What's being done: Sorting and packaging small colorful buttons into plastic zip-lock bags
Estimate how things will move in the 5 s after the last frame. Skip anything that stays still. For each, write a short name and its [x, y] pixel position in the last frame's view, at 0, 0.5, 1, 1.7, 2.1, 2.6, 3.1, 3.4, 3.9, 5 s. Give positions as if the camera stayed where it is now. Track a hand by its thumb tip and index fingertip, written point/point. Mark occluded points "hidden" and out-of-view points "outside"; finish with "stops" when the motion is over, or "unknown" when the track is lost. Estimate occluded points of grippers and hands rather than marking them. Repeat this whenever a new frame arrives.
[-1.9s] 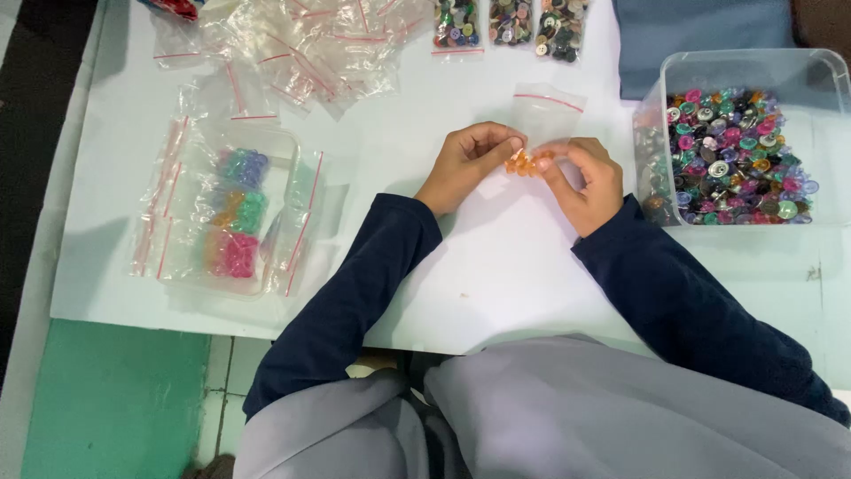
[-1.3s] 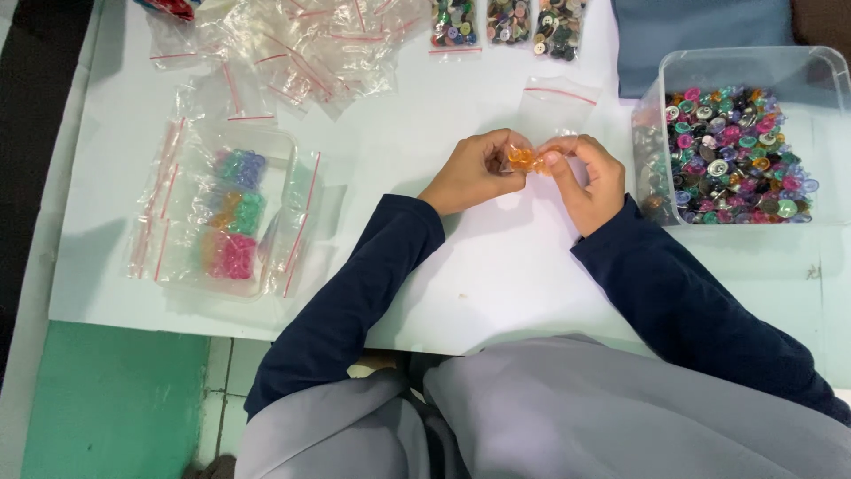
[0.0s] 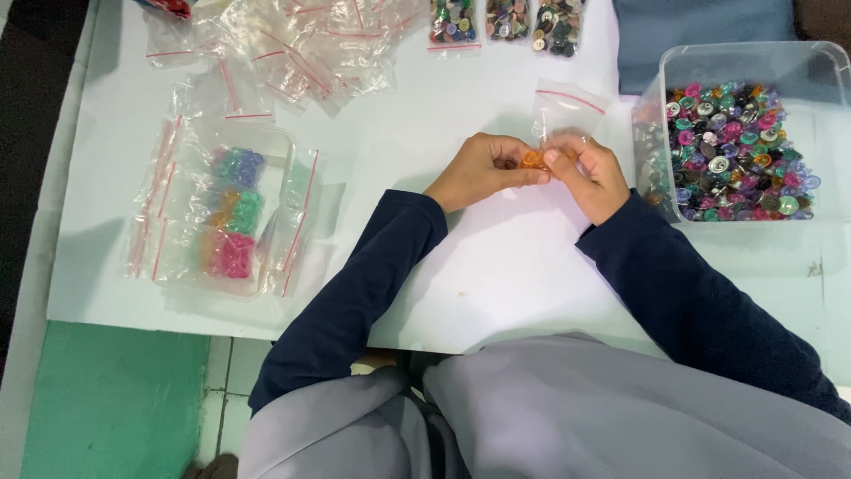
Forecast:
zip-lock bag of orange buttons: [555, 132] [567, 129] [572, 134] [567, 111] [544, 117] [549, 116] [539, 121] [538, 125] [548, 121] [549, 126]
left hand: [546, 181]/[542, 173] [543, 175]/[542, 155] [547, 172]/[547, 159] [532, 134]/[535, 120] [526, 137]/[529, 134] [534, 152]/[532, 135] [536, 168]/[534, 157] [541, 169]/[535, 160] [542, 148]/[537, 147] [541, 148]/[530, 155]
right hand: [550, 151]/[543, 163] [551, 152]/[547, 145] [550, 160]/[553, 147] [572, 131]/[567, 128] [560, 139]/[559, 131] [564, 138]/[563, 131] [556, 142]/[555, 136] [558, 142]/[555, 140] [562, 136]/[556, 139] [565, 140]/[557, 143]

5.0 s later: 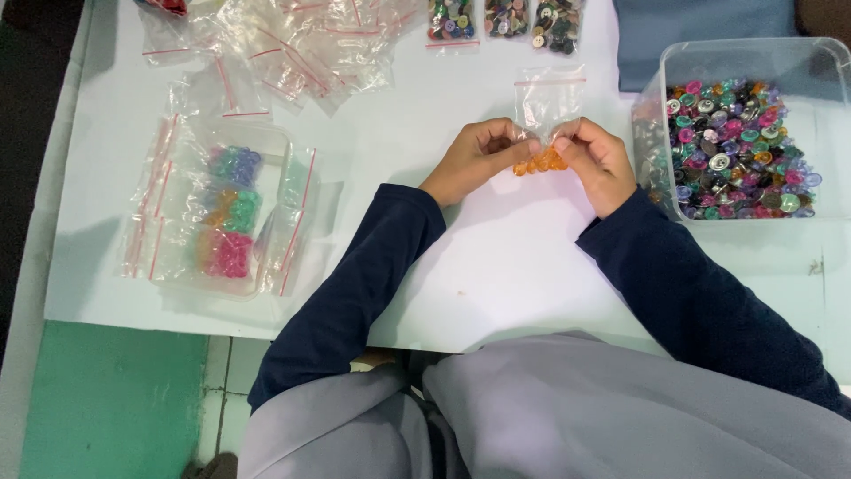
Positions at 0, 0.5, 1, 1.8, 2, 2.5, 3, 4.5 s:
zip-lock bag of orange buttons: [547, 125] [539, 127] [544, 130] [530, 161] [532, 163] [532, 169] [531, 176] [415, 172]
left hand: [538, 148]/[527, 154] [530, 146]/[521, 153] [534, 149]/[524, 156] [526, 157]/[529, 154] [517, 129]/[525, 140] [523, 132]/[527, 148] [530, 139]/[533, 154] [376, 205]/[376, 199]
right hand: [563, 140]/[555, 143] [545, 163]/[545, 142] [554, 144]/[546, 143] [558, 141]/[550, 153] [561, 133]/[548, 150] [569, 127]/[546, 156] [551, 136]/[545, 163] [419, 192]/[416, 183]

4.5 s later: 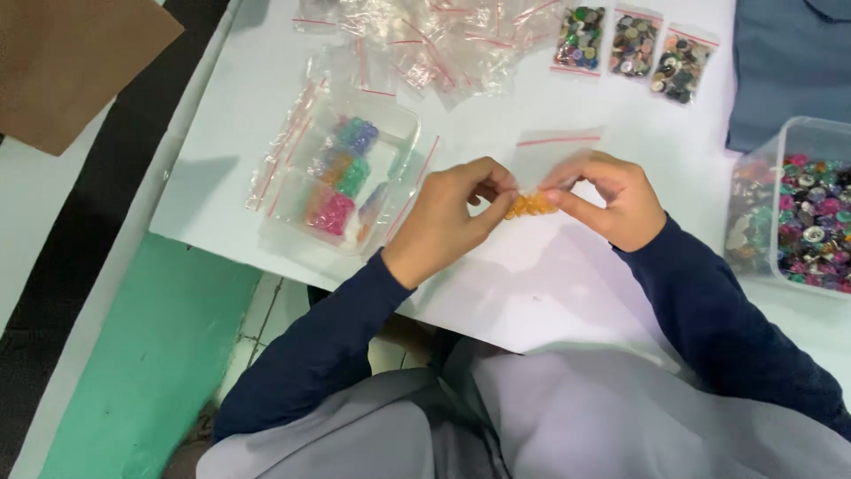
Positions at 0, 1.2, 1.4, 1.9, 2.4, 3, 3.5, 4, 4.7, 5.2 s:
zip-lock bag of orange buttons: [548, 176] [351, 131] [355, 136] [351, 136] [349, 135] [352, 132] stops
left hand: [513, 197]/[512, 191] [334, 105]/[324, 109] [336, 105]/[318, 104] [327, 104]/[311, 90] [315, 93]/[306, 89] [367, 106]/[346, 82] [519, 232]/[513, 212] [601, 225]/[613, 181] [762, 285]/[812, 200] [755, 238]/[779, 214]
right hand: [544, 195]/[543, 186] [387, 149]/[382, 153] [384, 156]/[381, 162] [394, 164]/[375, 159] [391, 158]/[376, 160] [386, 132]/[383, 128] [547, 224]/[544, 207] [607, 222]/[604, 209] [759, 265]/[806, 188] [749, 250]/[776, 197]

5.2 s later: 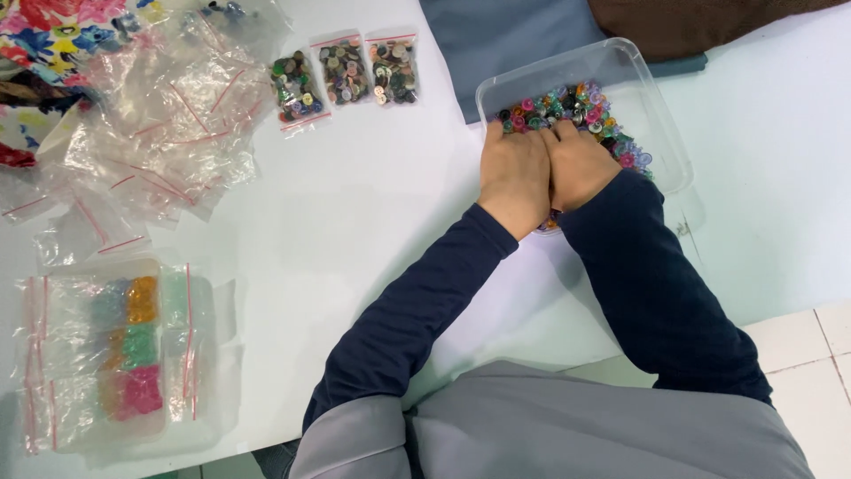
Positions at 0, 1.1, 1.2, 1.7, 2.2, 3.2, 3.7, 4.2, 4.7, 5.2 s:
translucent purple button: hidden hidden hidden hidden hidden hidden [551, 122] [546, 117] [528, 107] hidden
left hand: [531, 187]/[534, 159] [527, 150]/[540, 111] [527, 148]/[541, 112] [538, 158]/[536, 132] [526, 151]/[551, 101] [530, 151]/[530, 151] [542, 149]/[540, 134] [550, 132]/[544, 124] [528, 115]/[527, 106] [542, 129]/[539, 133]
right hand: [547, 188]/[538, 135] [562, 150]/[556, 121] [567, 153]/[561, 127] [554, 164]/[558, 141] [557, 128]/[557, 102] [575, 133]/[550, 112] [556, 143]/[548, 110] [549, 113]/[553, 133] [545, 223]/[534, 196] [537, 201]/[552, 179]

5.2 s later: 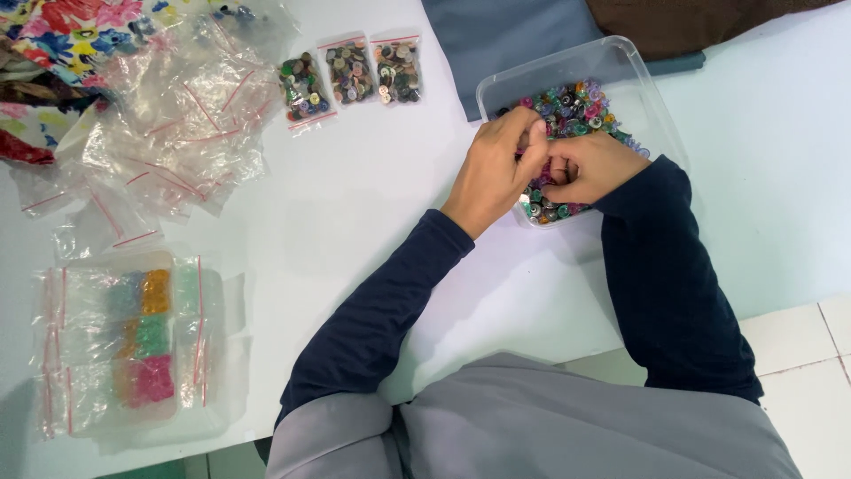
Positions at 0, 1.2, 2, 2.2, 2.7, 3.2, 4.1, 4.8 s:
left hand: [543, 125]/[541, 130] [399, 193]/[396, 187] [406, 198]/[404, 184] [417, 194]/[406, 175] [549, 190]/[542, 161] [547, 190]/[534, 116] [553, 136]/[573, 111] [542, 111]/[534, 126]
right hand: [540, 198]/[555, 177] [432, 191]/[425, 183] [437, 190]/[436, 167] [434, 204]/[428, 178] [561, 139]/[529, 99] [559, 182]/[539, 132] [565, 137]/[579, 124] [559, 148]/[556, 105]

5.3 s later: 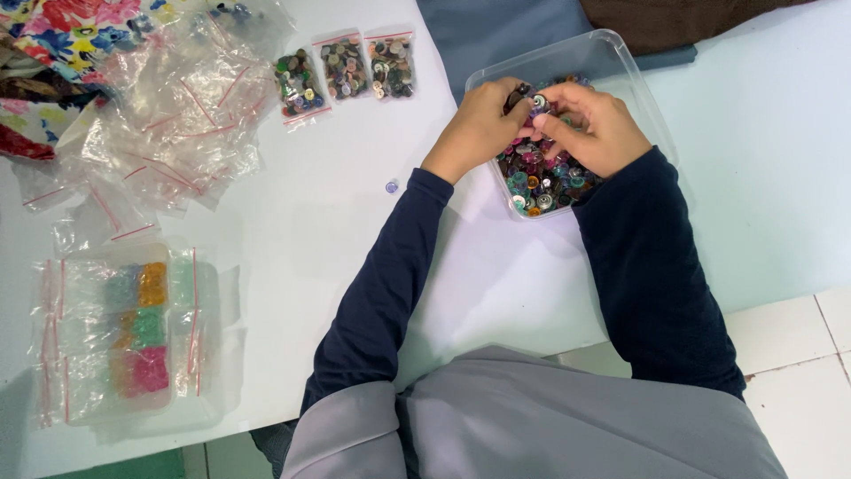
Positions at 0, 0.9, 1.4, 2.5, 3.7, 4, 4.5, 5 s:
translucent purple button: [392, 186] [392, 186] [392, 186] hidden [389, 186] [405, 182] stops
translucent purple button: [537, 116] [552, 106] [561, 107] [345, 200] hidden hidden [370, 195] [378, 187]
left hand: [528, 97]/[516, 118] [550, 111]/[544, 112] [566, 121]/[561, 107] [334, 211]/[338, 202] [391, 192]/[388, 179] [407, 190]/[404, 180] [380, 201]/[370, 169] [378, 193]/[375, 182]
right hand: [535, 122]/[529, 105] [569, 80]/[558, 94] [574, 76]/[577, 67] [363, 205]/[358, 200] [427, 179]/[421, 170] [436, 173]/[430, 167] [423, 181]/[418, 168] [408, 193]/[410, 174]

